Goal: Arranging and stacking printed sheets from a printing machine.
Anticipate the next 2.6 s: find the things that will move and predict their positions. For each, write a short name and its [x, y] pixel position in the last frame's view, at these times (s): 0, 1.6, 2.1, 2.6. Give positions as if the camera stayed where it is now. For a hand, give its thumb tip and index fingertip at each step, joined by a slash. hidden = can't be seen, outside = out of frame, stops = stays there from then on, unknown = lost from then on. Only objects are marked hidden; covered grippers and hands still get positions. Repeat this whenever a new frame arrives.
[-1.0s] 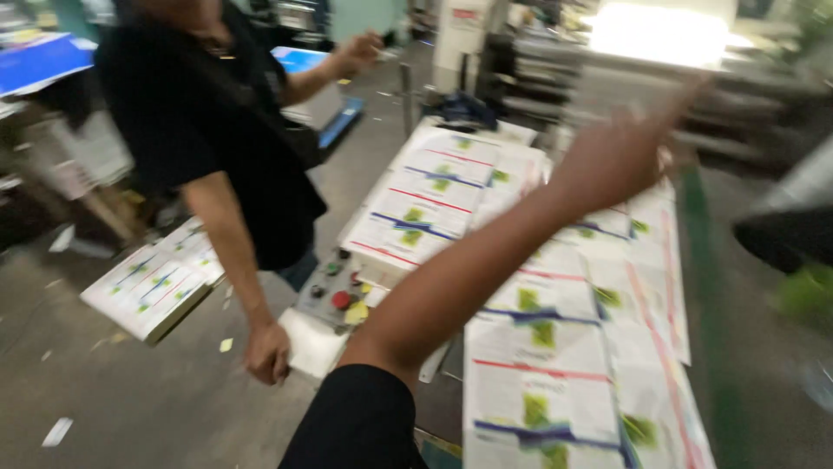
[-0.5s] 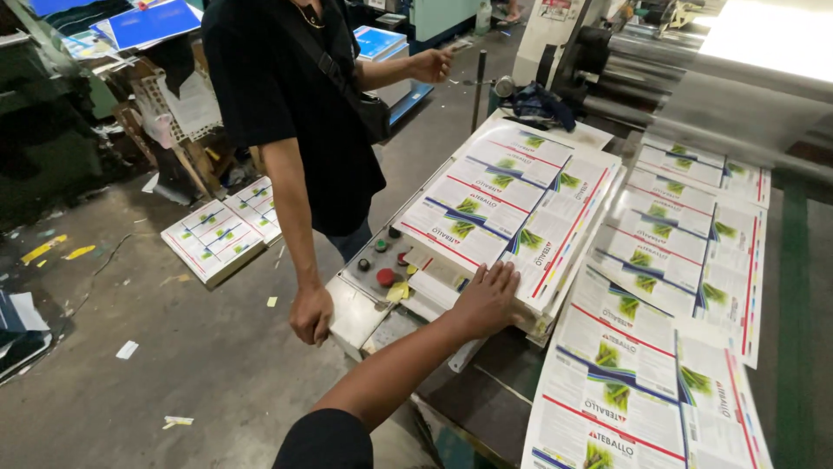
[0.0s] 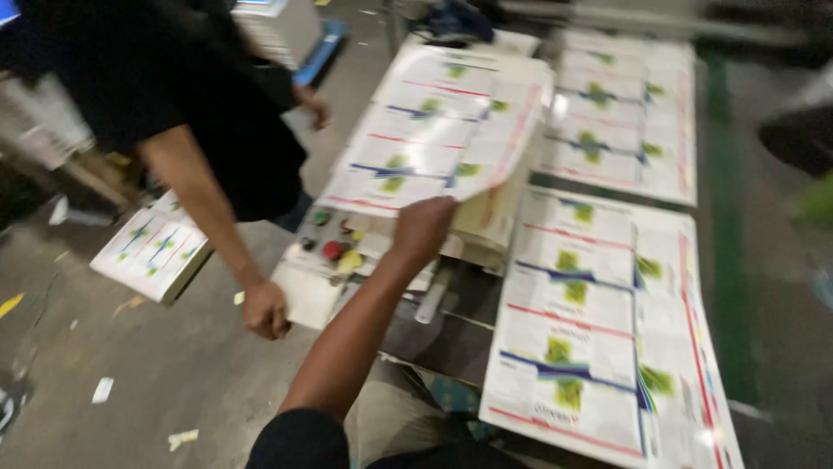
printed label sheet: [601, 323] [610, 159] stops
printed label sheet: [440, 133] [544, 278] hidden hidden
left hand: [449, 212]/[450, 214] [475, 242]/[475, 230] [461, 233]/[456, 209] [447, 220]/[451, 213]

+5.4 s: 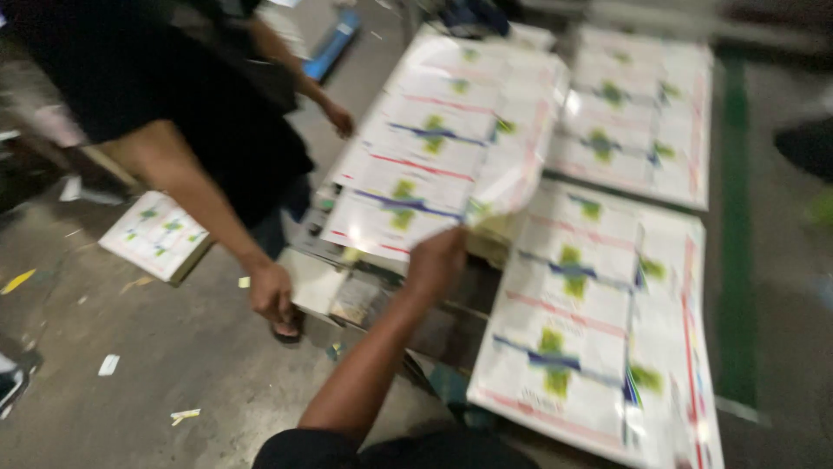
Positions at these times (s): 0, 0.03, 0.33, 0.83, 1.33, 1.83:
printed label sheet: [594, 317] [595, 319] [629, 284] [704, 183] stops
printed label sheet: [449, 150] [448, 153] [449, 177] [487, 208] [559, 280] [623, 342]
left hand: [464, 241]/[465, 239] [462, 241]/[462, 238] [466, 247]/[466, 238] [534, 322]/[541, 307] [500, 293]/[506, 277] [468, 241]/[462, 215]

